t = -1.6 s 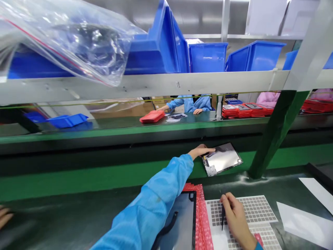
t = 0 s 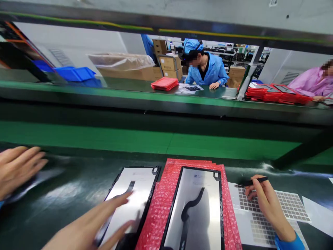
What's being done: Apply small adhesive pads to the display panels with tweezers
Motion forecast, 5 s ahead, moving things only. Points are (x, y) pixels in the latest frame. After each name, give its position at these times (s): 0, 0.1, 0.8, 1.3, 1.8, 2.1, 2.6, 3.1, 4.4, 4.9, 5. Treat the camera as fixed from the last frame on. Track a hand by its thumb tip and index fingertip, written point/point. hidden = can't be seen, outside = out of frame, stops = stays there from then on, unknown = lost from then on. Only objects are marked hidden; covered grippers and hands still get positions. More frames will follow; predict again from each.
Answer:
black tweezers: (252, 182) (252, 182) (251, 180) (262, 182) (255, 185) (255, 184) (256, 183) (245, 186) (239, 194) stops
small gray adhesive pad: hidden hidden hidden (235, 188) (235, 188) (235, 188) (237, 190) (225, 195) (219, 203) stops
right hand: (255, 179)/(252, 179) (257, 179)/(252, 178) (254, 180)/(253, 179) (259, 182)/(255, 179) (254, 189)/(249, 183) (254, 187)/(250, 182) (254, 182)/(252, 182) (246, 184)/(243, 183) (238, 192)/(236, 191) stops

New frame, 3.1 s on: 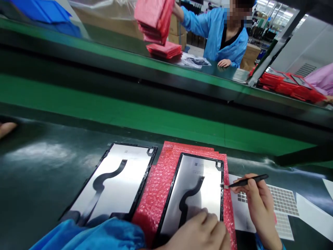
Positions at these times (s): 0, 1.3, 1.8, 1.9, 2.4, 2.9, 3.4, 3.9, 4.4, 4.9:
black tweezers: (249, 181) (241, 188) (241, 188) (241, 188) (258, 186) (270, 214) (270, 214) (269, 209) (272, 205) (273, 211)
small gray adhesive pad: (226, 187) (219, 194) (219, 193) (219, 193) hidden hidden hidden (220, 193) stops
left hand: (222, 236)/(221, 233) (217, 240)/(219, 205) (213, 237)/(218, 201) (214, 237)/(218, 199) (214, 230)/(219, 198) (212, 223)/(219, 195) (219, 218)/(222, 194) (175, 218)/(192, 208) (164, 211)/(174, 185) (164, 209)/(175, 185)
right hand: (251, 180)/(247, 177) (241, 186)/(237, 183) (240, 186)/(237, 184) (241, 187)/(237, 184) (259, 185)/(253, 181) (271, 214)/(267, 211) (269, 216)/(265, 210) (273, 205)/(268, 204) (272, 204)/(271, 195) (266, 214)/(267, 208)

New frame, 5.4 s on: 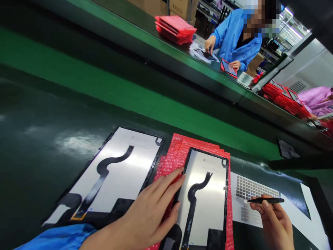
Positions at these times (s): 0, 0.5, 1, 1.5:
black tweezers: (266, 201) (211, 170) stops
small gray adhesive pad: (246, 201) (188, 174) stops
left hand: (173, 200)/(186, 178) (173, 207)/(185, 181) (172, 208)/(184, 181) (170, 210)/(185, 182)
right hand: (264, 201)/(262, 198) (204, 168)/(207, 168) (203, 170)/(203, 171) (202, 170)/(202, 171)

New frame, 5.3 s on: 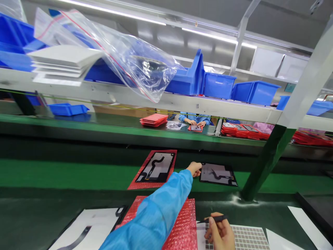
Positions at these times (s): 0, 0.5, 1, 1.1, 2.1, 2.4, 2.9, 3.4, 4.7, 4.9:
black tweezers: (212, 219) (216, 219) (219, 219) (219, 221) (221, 222) (225, 235) (224, 238) (223, 231) (191, 214) (191, 215)
display panel with flex cable: (219, 174) (221, 173) (206, 167) (202, 171) (149, 244) (147, 247) stops
left hand: (204, 168)/(202, 169) (207, 168)/(205, 170) (193, 156)/(191, 156) (187, 156)/(186, 157) outside outside outside outside outside outside

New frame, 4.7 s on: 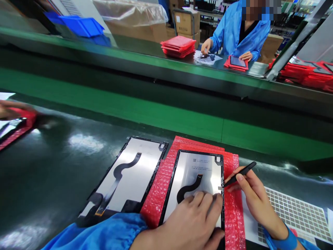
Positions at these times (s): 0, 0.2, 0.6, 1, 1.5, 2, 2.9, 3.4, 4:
black tweezers: (240, 174) (240, 175) (240, 175) (273, 183) (291, 231) (289, 228) (268, 197) (199, 165) (199, 165)
small gray adhesive pad: hidden hidden hidden hidden hidden hidden (243, 202) (177, 174) (177, 176)
left hand: (219, 232)/(219, 198) (218, 232)/(219, 197) (219, 232)/(220, 192) (217, 225)/(220, 190) (215, 219)/(220, 190) (170, 199)/(174, 178) (169, 206)/(170, 173) (171, 213)/(173, 173) (172, 218)/(177, 175)
right hand: (238, 175)/(232, 174) (238, 175)/(232, 174) (237, 176)/(232, 175) (270, 183)/(264, 177) (284, 233)/(277, 224) (282, 231)/(274, 224) (263, 195)/(261, 191) (190, 163)/(195, 164) (189, 167)/(195, 166)

